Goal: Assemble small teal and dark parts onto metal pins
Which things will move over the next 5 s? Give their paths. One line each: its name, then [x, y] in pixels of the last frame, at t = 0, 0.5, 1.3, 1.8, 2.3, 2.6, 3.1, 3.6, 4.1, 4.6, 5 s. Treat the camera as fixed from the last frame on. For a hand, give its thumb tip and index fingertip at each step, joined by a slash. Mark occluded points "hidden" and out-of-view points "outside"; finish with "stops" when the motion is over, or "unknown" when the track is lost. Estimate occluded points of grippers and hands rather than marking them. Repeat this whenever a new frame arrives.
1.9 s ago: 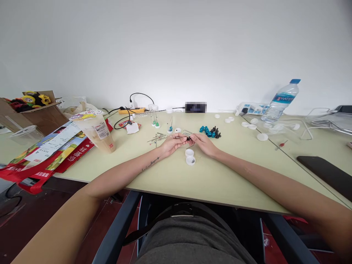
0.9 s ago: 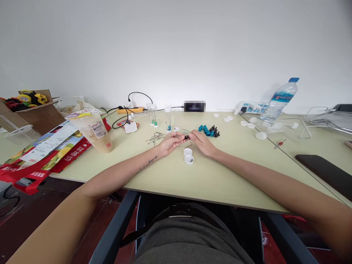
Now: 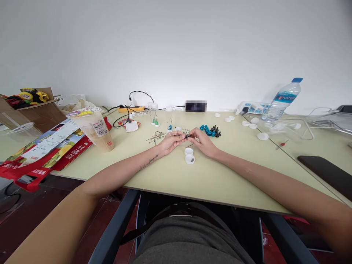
right hand: [189, 138]/[190, 137] [192, 134]/[195, 146] [190, 137]/[190, 137] [192, 135]/[194, 144] [191, 136]/[192, 140] [194, 132]/[191, 140] [190, 137]/[190, 135] [193, 134]/[196, 145] [192, 134]/[192, 144] [189, 139]/[190, 137] [190, 138]/[189, 137]

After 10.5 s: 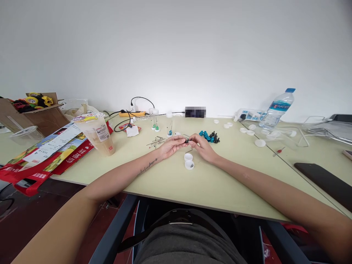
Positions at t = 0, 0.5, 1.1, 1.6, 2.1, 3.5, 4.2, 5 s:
right hand: [191, 141]/[190, 143] [191, 141]/[191, 143] [191, 142]/[190, 141] [191, 142]/[191, 143] [192, 140]/[194, 150] [190, 142]/[191, 143] [192, 140]/[191, 143] [191, 140]/[193, 149]

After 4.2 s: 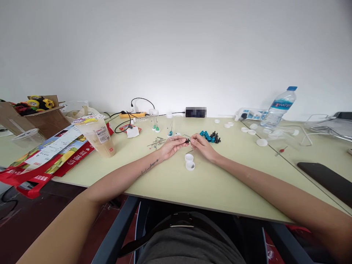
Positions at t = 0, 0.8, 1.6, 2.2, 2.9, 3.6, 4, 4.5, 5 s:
right hand: [192, 141]/[191, 143] [191, 141]/[193, 149] [190, 143]/[190, 143] [189, 144]/[190, 142] [191, 142]/[192, 149] [190, 143]/[191, 146] [189, 145]/[190, 142] [191, 142]/[193, 151] [193, 141]/[193, 151]

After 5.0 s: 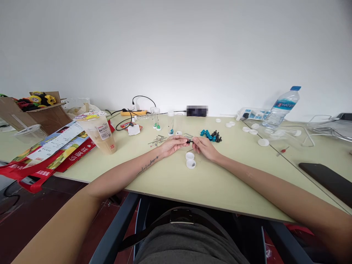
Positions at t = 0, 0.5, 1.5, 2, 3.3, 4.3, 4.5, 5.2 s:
right hand: [195, 139]/[195, 149] [193, 140]/[194, 148] [192, 142]/[193, 141] [192, 142]/[193, 143] [192, 141]/[192, 142] [192, 140]/[192, 145] [191, 142]/[192, 140] [193, 139]/[191, 142]

